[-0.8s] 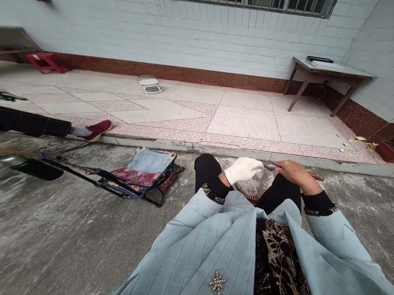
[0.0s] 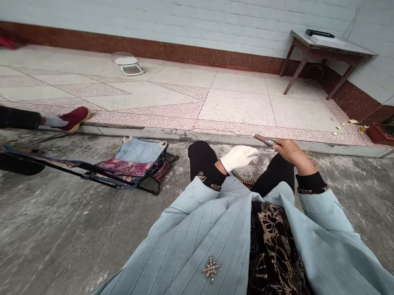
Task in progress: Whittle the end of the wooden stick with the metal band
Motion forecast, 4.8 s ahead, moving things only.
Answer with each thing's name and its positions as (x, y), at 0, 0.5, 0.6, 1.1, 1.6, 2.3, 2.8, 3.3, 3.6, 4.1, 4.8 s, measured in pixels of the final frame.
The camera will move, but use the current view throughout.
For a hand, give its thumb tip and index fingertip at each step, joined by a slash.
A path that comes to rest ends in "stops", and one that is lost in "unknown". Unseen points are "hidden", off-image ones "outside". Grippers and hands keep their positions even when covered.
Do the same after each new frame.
wooden stick with metal band: (275, 146) (275, 147) (277, 137) (275, 131) (276, 132) (269, 135) (264, 137) (262, 139) (269, 135) (272, 168) (273, 148)
left hand: (256, 157)/(257, 157) (254, 150)/(257, 151) (256, 151)/(258, 153) (256, 157)/(258, 160) (258, 159)/(259, 161) (263, 152)/(267, 148) (258, 143)/(261, 146) (252, 143)/(254, 147) (257, 148)/(259, 152) (254, 155)/(257, 156) (251, 154)/(252, 155)
right hand: (273, 147)/(273, 150) (273, 151)/(269, 153) (275, 139)/(273, 143) (272, 132)/(270, 133) (272, 130)/(269, 130) (267, 136)/(261, 128) (262, 139)/(258, 127) (260, 139)/(255, 130) (266, 134)/(262, 127) (272, 170)/(272, 174) (271, 150)/(271, 152)

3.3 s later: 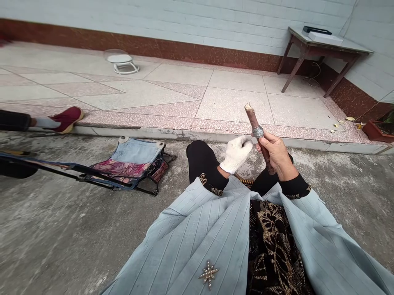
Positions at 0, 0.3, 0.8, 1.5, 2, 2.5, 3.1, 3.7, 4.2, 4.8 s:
wooden stick with metal band: (260, 138) (267, 135) (270, 167) (272, 147) (275, 157) (274, 157) (279, 135) (275, 135) (269, 143) (265, 161)
left hand: (250, 142)/(253, 147) (255, 148)/(257, 151) (253, 155)/(255, 156) (250, 153)/(250, 154) (256, 154)/(258, 157) (256, 157)/(256, 156) (258, 159)/(260, 162) (251, 155)/(254, 152) (251, 148)/(254, 151) (246, 150)/(249, 151)
right hand: (258, 139)/(253, 129) (265, 134)/(260, 126) (271, 169)/(270, 173) (269, 149)/(269, 151) (274, 139)/(273, 144) (269, 157)/(271, 160) (276, 136)/(276, 141) (271, 138)/(271, 138) (268, 145)/(264, 147) (261, 164)/(263, 167)

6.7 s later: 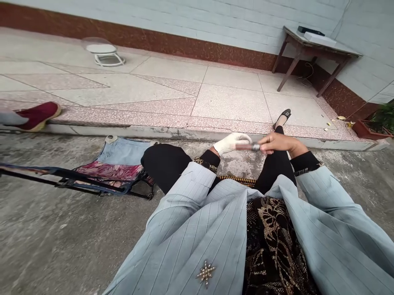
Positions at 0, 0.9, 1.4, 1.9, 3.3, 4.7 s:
wooden stick with metal band: (263, 147) (262, 159) (269, 130) (260, 160) (272, 129) (273, 133)
left hand: (249, 143)/(252, 145) (252, 151)/(253, 152) (253, 150)/(254, 152) (251, 152)/(252, 153) (255, 149)/(254, 152) (257, 154)/(258, 157)
right hand: (257, 150)/(260, 154) (260, 159)/(263, 160) (264, 131)/(268, 136) (258, 161)/(261, 162) (268, 124)/(271, 130) (268, 132)/(270, 137)

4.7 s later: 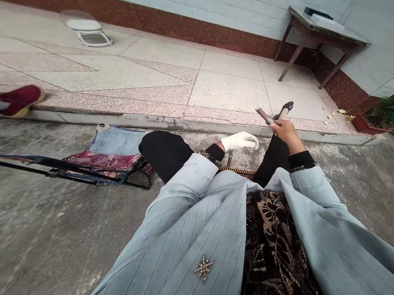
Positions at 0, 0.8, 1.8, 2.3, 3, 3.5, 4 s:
wooden stick with metal band: (274, 125) (272, 126) (270, 126) (271, 149) (270, 128) (267, 152) (270, 127)
left hand: (257, 146)/(257, 150) (255, 139)/(256, 142) (255, 141)/(255, 144) (252, 148)/(253, 149) (259, 145)/(255, 150) (256, 147)/(252, 149) (258, 139)/(255, 145)
right hand: (269, 125)/(271, 129) (268, 127)/(269, 132) (266, 125)/(269, 131) (263, 152)/(269, 153) (265, 128)/(268, 133) (264, 152)/(269, 154) (267, 125)/(270, 131)

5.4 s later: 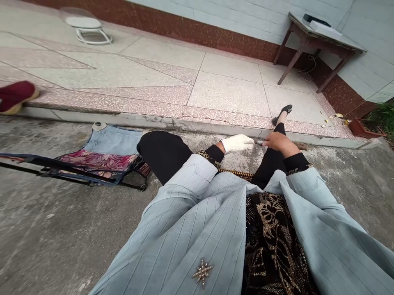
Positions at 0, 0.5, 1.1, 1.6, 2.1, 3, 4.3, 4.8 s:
wooden stick with metal band: (270, 143) (275, 123) (271, 132) (271, 150) (271, 128) (269, 134) (262, 140) (263, 133)
left hand: (253, 147)/(249, 150) (257, 145)/(253, 151) (257, 148)/(253, 153) (254, 142)/(252, 144) (257, 145)/(253, 149) (257, 151)/(253, 157) (249, 146)/(247, 152) (247, 149)/(244, 154)
right hand: (264, 144)/(268, 146) (274, 121)/(275, 127) (267, 131)/(269, 135) (268, 154)/(270, 156) (265, 127)/(267, 131) (264, 133)/(266, 139) (260, 142)/(261, 146) (257, 131)/(261, 136)

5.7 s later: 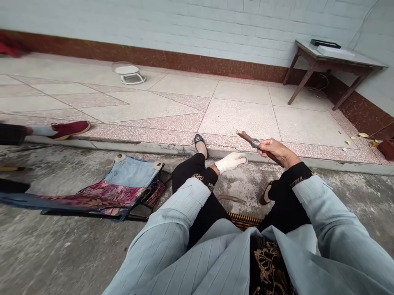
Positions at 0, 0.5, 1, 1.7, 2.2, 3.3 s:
wooden stick with metal band: (262, 147) (256, 155) (255, 145) (261, 161) (257, 148) (260, 147)
left hand: (247, 160)/(245, 164) (241, 162)/(240, 165) (248, 157)/(246, 164) (248, 169)/(246, 172) (250, 161)/(247, 168) (250, 162)/(249, 168)
right hand: (259, 146)/(260, 152) (250, 157)/(254, 159) (253, 146)/(254, 152) (255, 166)/(259, 166) (254, 147)/(256, 153) (257, 148)/(258, 153)

